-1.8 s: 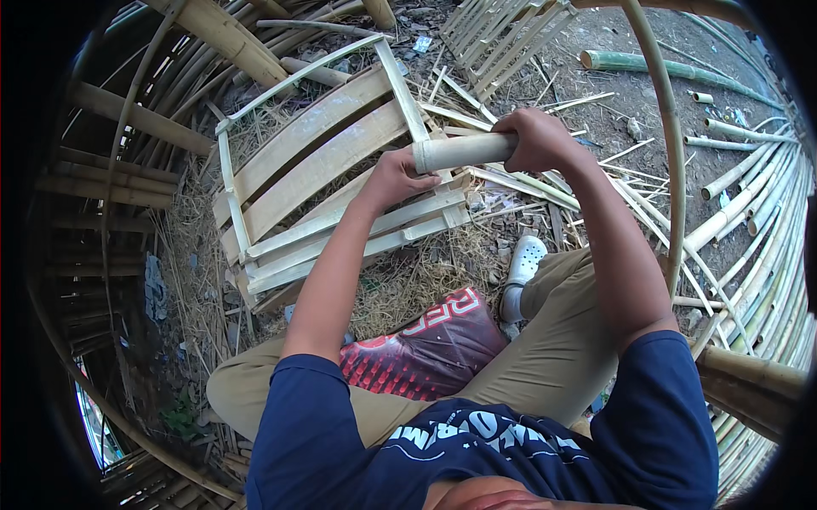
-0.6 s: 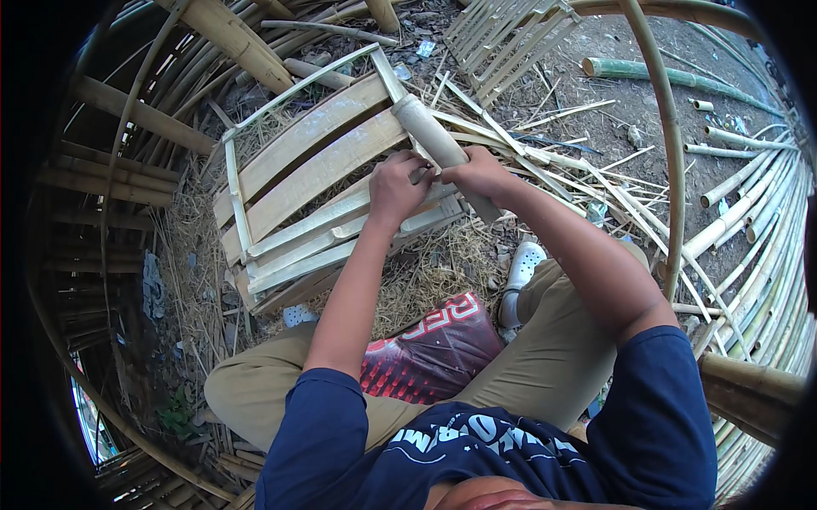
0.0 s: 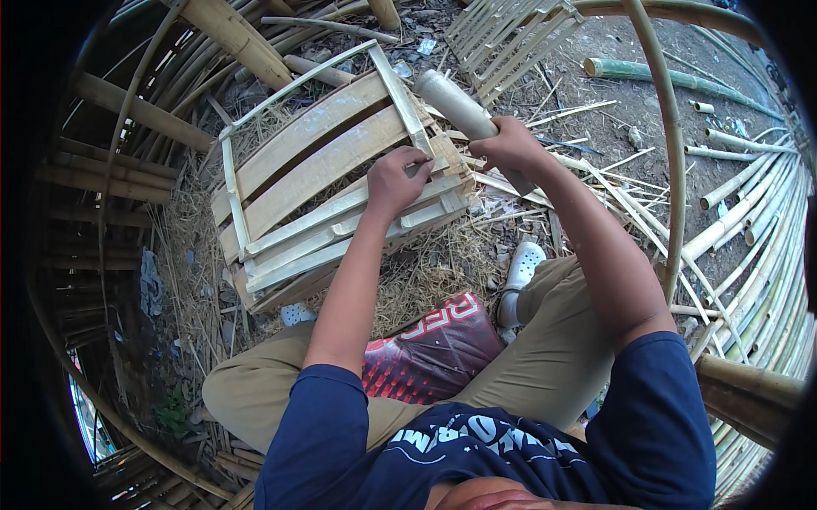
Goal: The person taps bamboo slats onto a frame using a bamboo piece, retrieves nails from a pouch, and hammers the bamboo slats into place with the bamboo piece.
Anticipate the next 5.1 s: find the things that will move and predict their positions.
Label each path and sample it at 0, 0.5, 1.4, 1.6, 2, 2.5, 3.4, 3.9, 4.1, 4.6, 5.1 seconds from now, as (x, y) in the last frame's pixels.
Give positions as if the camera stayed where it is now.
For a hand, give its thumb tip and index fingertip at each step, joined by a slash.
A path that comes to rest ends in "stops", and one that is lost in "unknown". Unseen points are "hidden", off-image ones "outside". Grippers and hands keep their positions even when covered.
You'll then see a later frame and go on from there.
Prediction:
short thick bamboo tube: (477, 126) (478, 129) (479, 144) (480, 144) (478, 147) (480, 146) (473, 151) (477, 152) (468, 143) (468, 132) (474, 153)
left hand: (432, 164)/(426, 159) (393, 181)/(387, 160) (384, 196)/(379, 183) (382, 198)/(377, 185) (383, 197)/(377, 187) (389, 196)/(381, 185) (389, 200)/(382, 187) (390, 200)/(383, 185) (389, 200)/(377, 188) (388, 200)/(373, 190) (386, 200)/(370, 193)
right hand: (472, 149)/(478, 140) (488, 159)/(492, 141) (504, 169)/(503, 148) (505, 167)/(503, 146) (504, 167)/(502, 145) (507, 168)/(505, 147) (498, 170)/(491, 146) (505, 167)/(494, 141) (497, 161)/(488, 137) (494, 161)/(487, 138) (504, 167)/(496, 150)

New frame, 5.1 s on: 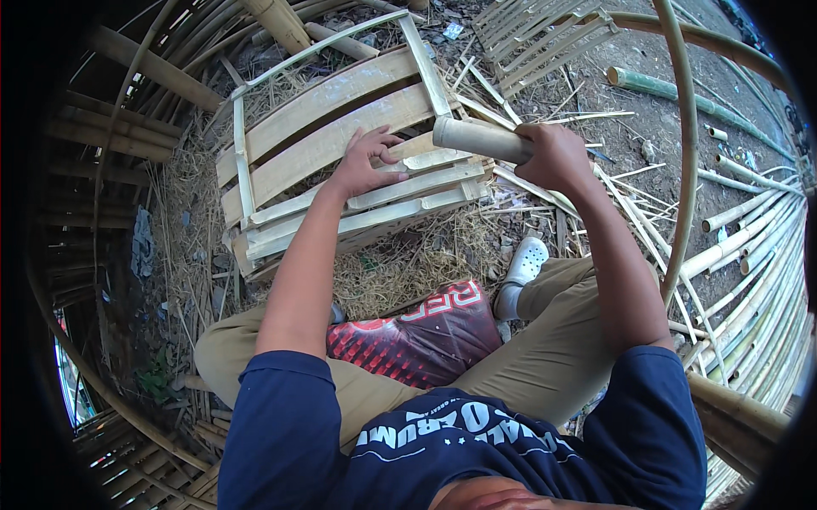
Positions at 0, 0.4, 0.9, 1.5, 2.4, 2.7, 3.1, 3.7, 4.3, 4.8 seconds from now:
short thick bamboo tube: (499, 143) (505, 144) (503, 146) (495, 143) (497, 151) (494, 145) (500, 126) (517, 110) (497, 148) (494, 152)
right hand: (528, 161)/(521, 143) (529, 161)/(526, 143) (526, 165)/(520, 137) (521, 169)/(518, 145) (516, 172)/(520, 151) (512, 174)/(519, 158) (508, 162)/(517, 148) (533, 140)/(536, 125) (522, 171)/(521, 157) (515, 173)/(517, 156)

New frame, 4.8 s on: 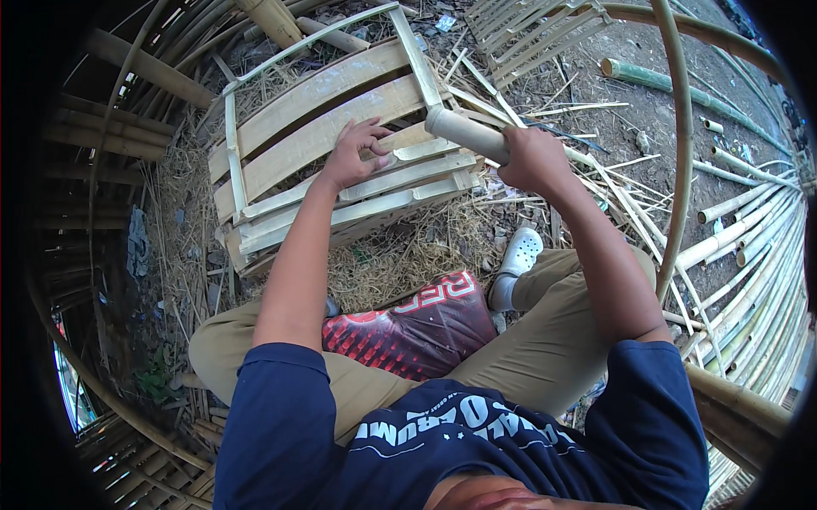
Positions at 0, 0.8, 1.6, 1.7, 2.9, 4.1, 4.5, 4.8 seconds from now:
short thick bamboo tube: (486, 142) (491, 144) (511, 89) (510, 87) (489, 134) (492, 130) (497, 144) (495, 140)
left hand: (384, 161)/(379, 158) (387, 160)/(380, 155) (385, 162)/(377, 158) (385, 162)/(377, 158) (386, 160)/(379, 156) (389, 156)/(385, 121) unknown
right hand: (508, 162)/(510, 146) (513, 168)/(515, 150) (517, 121)/(524, 94) (517, 120)/(525, 94) (512, 160)/(511, 141) (522, 165)/(520, 148) stops

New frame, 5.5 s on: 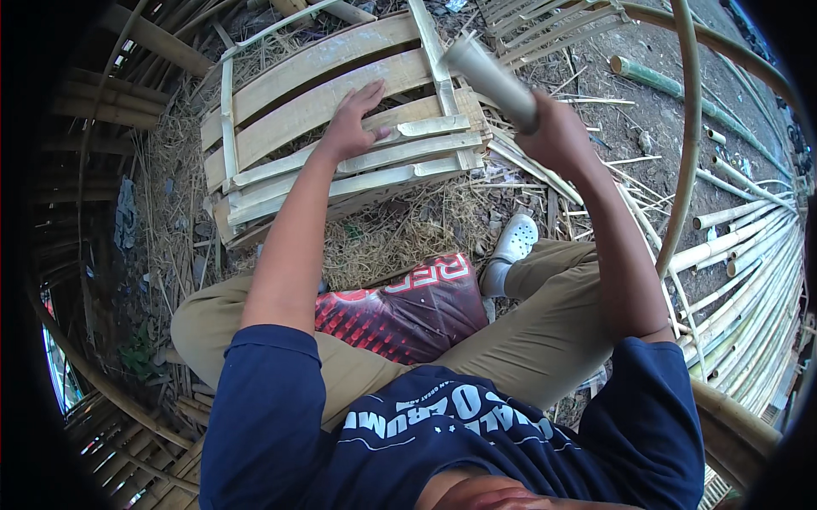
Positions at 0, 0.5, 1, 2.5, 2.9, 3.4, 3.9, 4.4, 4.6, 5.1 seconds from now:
short thick bamboo tube: (504, 93) (500, 113) (493, 119) (505, 131) (511, 133) (477, 128) (473, 142) (511, 137) (502, 126) (474, 82)
right hand: (520, 145)/(522, 121) (531, 149)/(532, 132) (526, 153)/(524, 139) (539, 155)/(536, 144) (542, 154)/(540, 144) (475, 161)/(475, 149) (477, 176)/(477, 163) (531, 164)/(532, 143) (503, 163)/(503, 149) (465, 113)/(473, 102)

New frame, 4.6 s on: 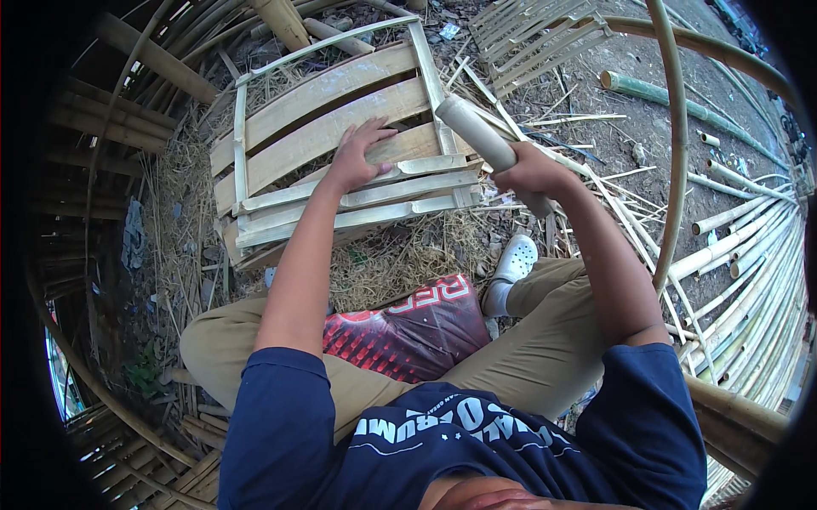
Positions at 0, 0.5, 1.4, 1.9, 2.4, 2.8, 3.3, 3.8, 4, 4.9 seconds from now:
short thick bamboo tube: (493, 149) (465, 108) (476, 105) (476, 111) (466, 103) (479, 111) (472, 112) (471, 114) (470, 118) (495, 56)
bamboo slat frame: (346, 130) (333, 126) (322, 124) stops
left hand: (384, 169)/(394, 132) (384, 140)/(385, 117) (380, 129)/(380, 108) (380, 127)/(375, 98) unknown
right hand: (495, 185)/(495, 171) (457, 139)/(465, 128) (493, 132)/(498, 115) (494, 128)/(495, 117) (492, 134)/(494, 120) (493, 136)/(483, 86) (495, 133)/(471, 83) (500, 150)/(480, 94) (501, 151)/(492, 112) (496, 118)/(511, 100)

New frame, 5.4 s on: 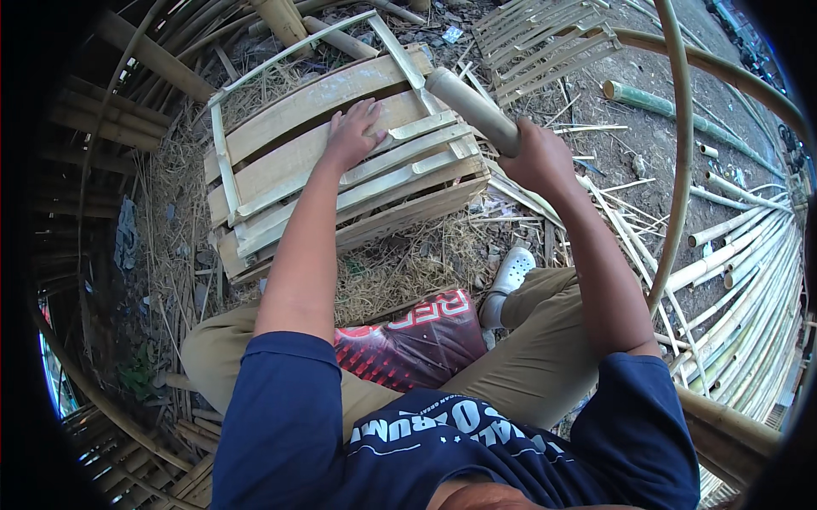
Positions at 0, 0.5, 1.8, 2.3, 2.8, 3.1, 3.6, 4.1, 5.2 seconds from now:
short thick bamboo tube: (486, 120) (489, 111) (504, 93) (485, 118) (484, 128) (485, 127) (480, 135) (488, 123) (486, 129)
right hand: (510, 161)/(520, 144) (513, 154)/(525, 137) (510, 142)/(526, 124) (512, 160)/(523, 142) (509, 165)/(519, 149) (510, 159)/(524, 141) (508, 171)/(518, 158) (509, 165)/(518, 148) (516, 165)/(522, 147)

